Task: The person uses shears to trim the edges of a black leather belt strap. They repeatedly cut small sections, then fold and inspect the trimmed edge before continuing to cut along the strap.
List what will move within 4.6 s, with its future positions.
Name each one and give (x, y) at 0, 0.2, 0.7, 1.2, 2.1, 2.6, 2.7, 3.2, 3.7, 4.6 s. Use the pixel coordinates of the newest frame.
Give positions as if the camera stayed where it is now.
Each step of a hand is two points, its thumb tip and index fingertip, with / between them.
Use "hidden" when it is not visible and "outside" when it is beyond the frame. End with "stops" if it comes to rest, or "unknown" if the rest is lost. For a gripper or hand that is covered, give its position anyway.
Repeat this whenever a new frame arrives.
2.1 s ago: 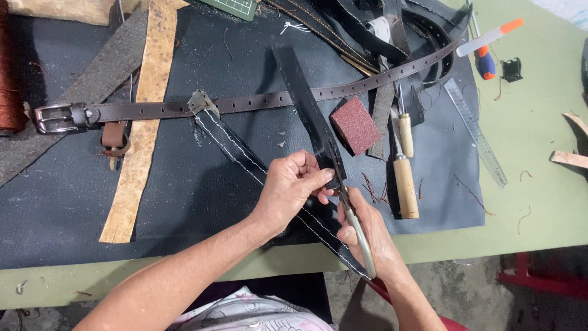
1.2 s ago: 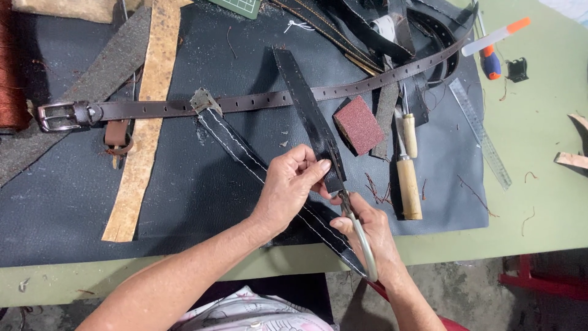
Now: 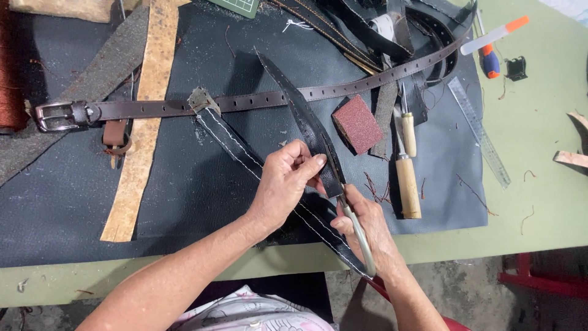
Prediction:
metal shears with pale handles: (343, 200) (343, 199) (347, 197) (353, 168) (357, 170) stops
short black leather strip with gray backing: (309, 120) (308, 119) (256, 91) (190, 62) (152, 48) (86, 43) (99, 49) (118, 50) (130, 60) (156, 67)
long black strap with white stitching: (262, 178) (262, 178) (262, 178) (262, 178) (283, 188) (258, 198) (255, 203) (252, 210) (254, 209) (264, 206)
left hand: (324, 157)/(315, 169) (323, 158)/(315, 170) (285, 120)/(284, 127) (218, 75)/(205, 74) (216, 65)/(199, 53) (153, 52)/(135, 44) (169, 60)/(157, 63) (184, 69)/(174, 66) (201, 65)/(204, 73) (274, 122)/(274, 106)
right hand: (330, 223)/(340, 214) (325, 217)/(340, 216) (328, 242)/(338, 204) (355, 190)/(359, 155) (271, 111)/(269, 110) (209, 112)/(216, 111) (205, 118)/(222, 111) (212, 120)/(217, 115) (239, 113)/(242, 106) (291, 98)/(287, 91)

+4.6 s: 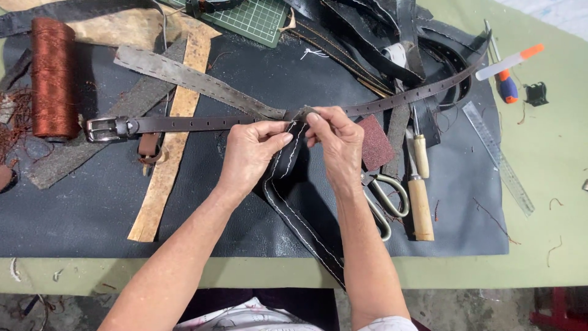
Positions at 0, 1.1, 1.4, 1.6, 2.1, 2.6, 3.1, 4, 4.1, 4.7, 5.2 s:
long black strap with white stitching: (280, 204) (282, 205) (305, 167) (297, 170) (275, 163) (283, 185) (290, 205) (282, 204) (283, 203) (290, 206) (301, 214)
left hand: (293, 137)/(293, 122) (291, 119)/(293, 115) (332, 57)/(322, 49) (335, 85)/(324, 79) (308, 87)/(299, 85) (273, 88)/(268, 79) (314, 123)/(311, 116) (287, 125)/(291, 125) (288, 124)/(290, 121) (285, 123)/(293, 117) (314, 165)/(312, 164)
right hand: (310, 115)/(306, 109) (301, 117)/(310, 107) (332, 160)/(313, 114) (310, 196)/(306, 184) (309, 230)/(309, 225) (348, 235)/(345, 235) (327, 124)/(329, 99) (312, 124)/(299, 119) (305, 126)/(305, 118) (305, 130)/(304, 126) (308, 114)/(307, 114)

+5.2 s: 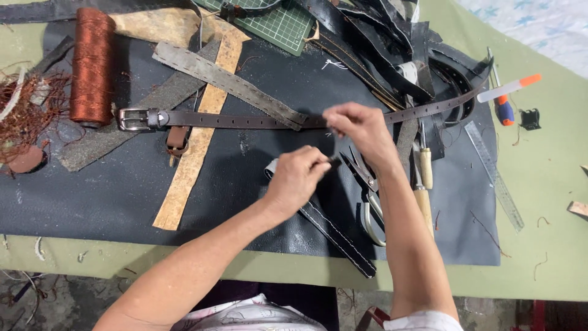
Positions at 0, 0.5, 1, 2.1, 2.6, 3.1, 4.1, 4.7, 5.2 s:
short black leather strip with gray backing: (230, 85) (253, 77) (286, 102) (310, 112) (327, 110) (329, 112) (332, 111) (346, 110) (327, 111)
long black strap with white stitching: (311, 211) (304, 204) (301, 201) (300, 195) (304, 200) (303, 200) (302, 198) stops
left hand: (329, 165)/(327, 164) (312, 141)/(310, 138) (311, 131)/(310, 127) (306, 132)/(306, 134) (314, 140)/(315, 135) (317, 141)/(316, 137) (311, 131)/(310, 137) (309, 116)/(307, 103) (324, 139)/(317, 143)
right hand: (328, 117)/(326, 117) (326, 104)/(326, 101) (336, 135)/(340, 113) (348, 130)/(343, 128) (324, 135)/(327, 129) (323, 134)/(327, 130) (325, 135)/(332, 127) (336, 134)/(353, 114) (383, 214)/(397, 183)

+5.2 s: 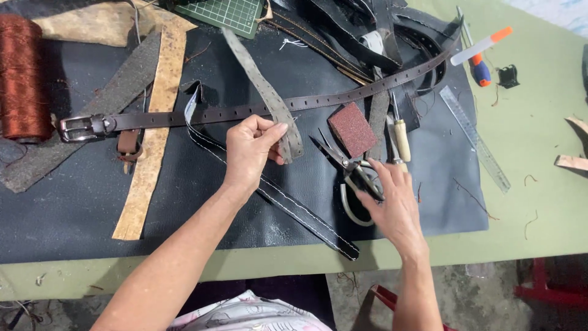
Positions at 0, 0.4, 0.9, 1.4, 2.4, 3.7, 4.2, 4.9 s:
metal shears with pale handles: (352, 169) (355, 174) (327, 197) (321, 190) (312, 178) (308, 181) (311, 182) (323, 185)
short black leather strip with gray backing: (269, 94) (276, 90) (273, 90) (267, 88) (294, 105) stops
left hand: (287, 125)/(281, 131) (282, 126)/(283, 124) (285, 127)/(285, 126) (280, 122)/(278, 122) (300, 138)/(300, 139) (295, 131)/(296, 133) (305, 140)/(306, 145) (307, 142)/(307, 146)
right hand: (360, 196)/(371, 161) (362, 208)/(364, 163) (336, 202)/(317, 198) (328, 193)/(313, 196) (312, 183)/(307, 185) (321, 199)/(301, 183) (317, 190)/(305, 198) (318, 193)/(314, 189)

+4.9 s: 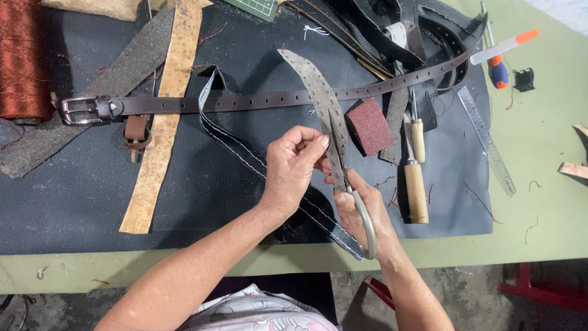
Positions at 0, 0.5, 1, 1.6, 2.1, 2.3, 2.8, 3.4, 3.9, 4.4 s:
metal shears with pale handles: (347, 188) (348, 180) (370, 186) (393, 162) stops
short black leather strip with gray backing: (325, 106) (333, 109) (310, 97) (323, 100) (305, 90) (314, 84) (314, 84) (314, 84) (314, 84) (312, 93)
long black strap with white stitching: (262, 171) (262, 171) (262, 171) (262, 171) (262, 171) (269, 180) (284, 199) (288, 193) stops
left hand: (330, 139)/(328, 143) (326, 139)/(325, 141) (306, 120)/(305, 121) (316, 130)/(305, 121) (254, 96)/(235, 58) (203, 96)/(200, 78) (282, 122)/(283, 113) (288, 116)/(288, 104) (264, 94)/(262, 91) (291, 116)/(294, 109)
right hand: (335, 193)/(329, 187) (342, 219)/(343, 201) (356, 220)/(366, 184) (365, 160)/(364, 135) (304, 137)/(301, 135) (298, 123)/(291, 121) (296, 98)/(286, 90) (297, 106)/(300, 93) (298, 154)/(281, 136) (301, 120)/(302, 126)

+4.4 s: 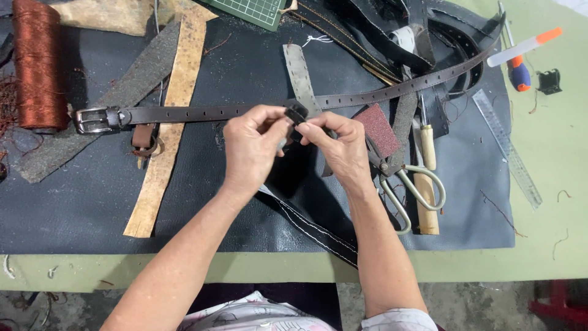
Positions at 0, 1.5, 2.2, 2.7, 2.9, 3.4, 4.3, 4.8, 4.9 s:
short black leather strip with gray backing: (306, 99) (311, 97) (308, 98) (306, 93) (301, 95) (280, 79) (287, 92) (283, 85) (293, 96)
long black strap with white stitching: (278, 200) (270, 206) (270, 208) (269, 216) (269, 214) (284, 206) (281, 208) (279, 198) (276, 194)
left hand: (289, 123)/(292, 115) (296, 122)/(293, 108) (303, 121)/(301, 116) (296, 117)/(297, 116) (301, 121)/(301, 116) (302, 130)/(308, 124) (306, 144)/(310, 151) (304, 131)/(292, 124) (301, 128)/(291, 119)
right hand: (300, 126)/(300, 132) (306, 120)/(311, 120) (305, 121)/(311, 121) (309, 119)/(312, 116) (315, 112)/(325, 109) (325, 121)/(310, 115) (323, 148)/(323, 139) (315, 134)/(318, 126) (313, 134)/(316, 127)

